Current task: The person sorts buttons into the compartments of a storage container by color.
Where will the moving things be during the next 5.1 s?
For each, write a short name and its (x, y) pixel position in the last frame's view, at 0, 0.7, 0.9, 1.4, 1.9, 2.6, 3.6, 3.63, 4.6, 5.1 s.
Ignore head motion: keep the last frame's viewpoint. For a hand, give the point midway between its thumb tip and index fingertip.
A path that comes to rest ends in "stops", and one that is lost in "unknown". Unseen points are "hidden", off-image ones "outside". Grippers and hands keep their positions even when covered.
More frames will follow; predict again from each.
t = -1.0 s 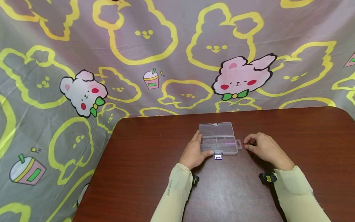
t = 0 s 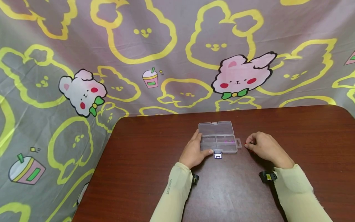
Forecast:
red button: (245, 144) (245, 143) (245, 143) (245, 141) (244, 140) (239, 140) (234, 142) (235, 142) (233, 145) (233, 149)
right hand: (247, 146) (246, 146) (247, 145) (247, 143) (246, 142) (242, 142) (236, 144) stops

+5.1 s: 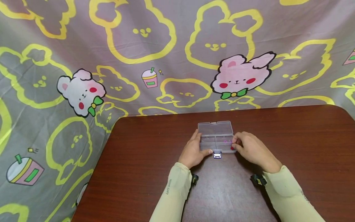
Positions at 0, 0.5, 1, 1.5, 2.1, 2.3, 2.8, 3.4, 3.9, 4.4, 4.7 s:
red button: hidden hidden (251, 150) (251, 150) (252, 149) (252, 149) (252, 148) (252, 148) (250, 147) (248, 146) (246, 145)
right hand: (234, 145) (240, 141) (245, 141) (247, 143) (250, 148) (250, 149) (251, 150) (252, 151) (251, 150) (249, 148) (246, 147)

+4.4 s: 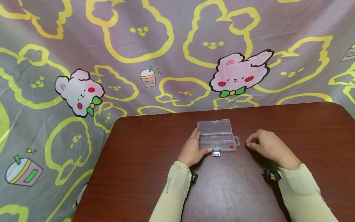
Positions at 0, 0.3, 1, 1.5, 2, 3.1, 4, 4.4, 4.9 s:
red button: (246, 144) (244, 144) (238, 143) (235, 143) (233, 143) (228, 145) stops
right hand: (247, 146) (245, 145) (240, 145) (237, 145) (235, 145) (229, 146) (228, 146) (229, 146) (232, 143)

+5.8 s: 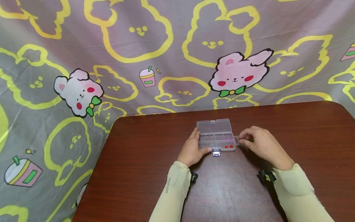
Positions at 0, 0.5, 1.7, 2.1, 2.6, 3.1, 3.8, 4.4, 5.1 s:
right hand: (241, 142) (246, 144) (252, 150) (253, 151) (253, 151) (254, 152) (255, 152) (254, 150) (251, 147)

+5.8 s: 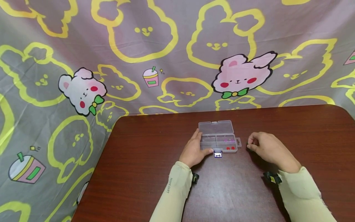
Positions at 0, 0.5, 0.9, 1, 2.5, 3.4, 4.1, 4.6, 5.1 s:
red button: (248, 144) (246, 144) (244, 144) (242, 144) (226, 146) stops
right hand: (249, 146) (247, 146) (245, 146) (244, 146) (227, 146) (225, 147) (225, 147) (231, 145) (238, 143)

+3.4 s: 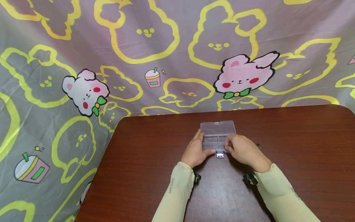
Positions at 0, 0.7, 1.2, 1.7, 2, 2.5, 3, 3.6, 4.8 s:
right hand: (227, 148) (227, 147) (233, 146) (240, 144) (243, 143) (249, 142) (251, 143) (252, 144) (252, 146)

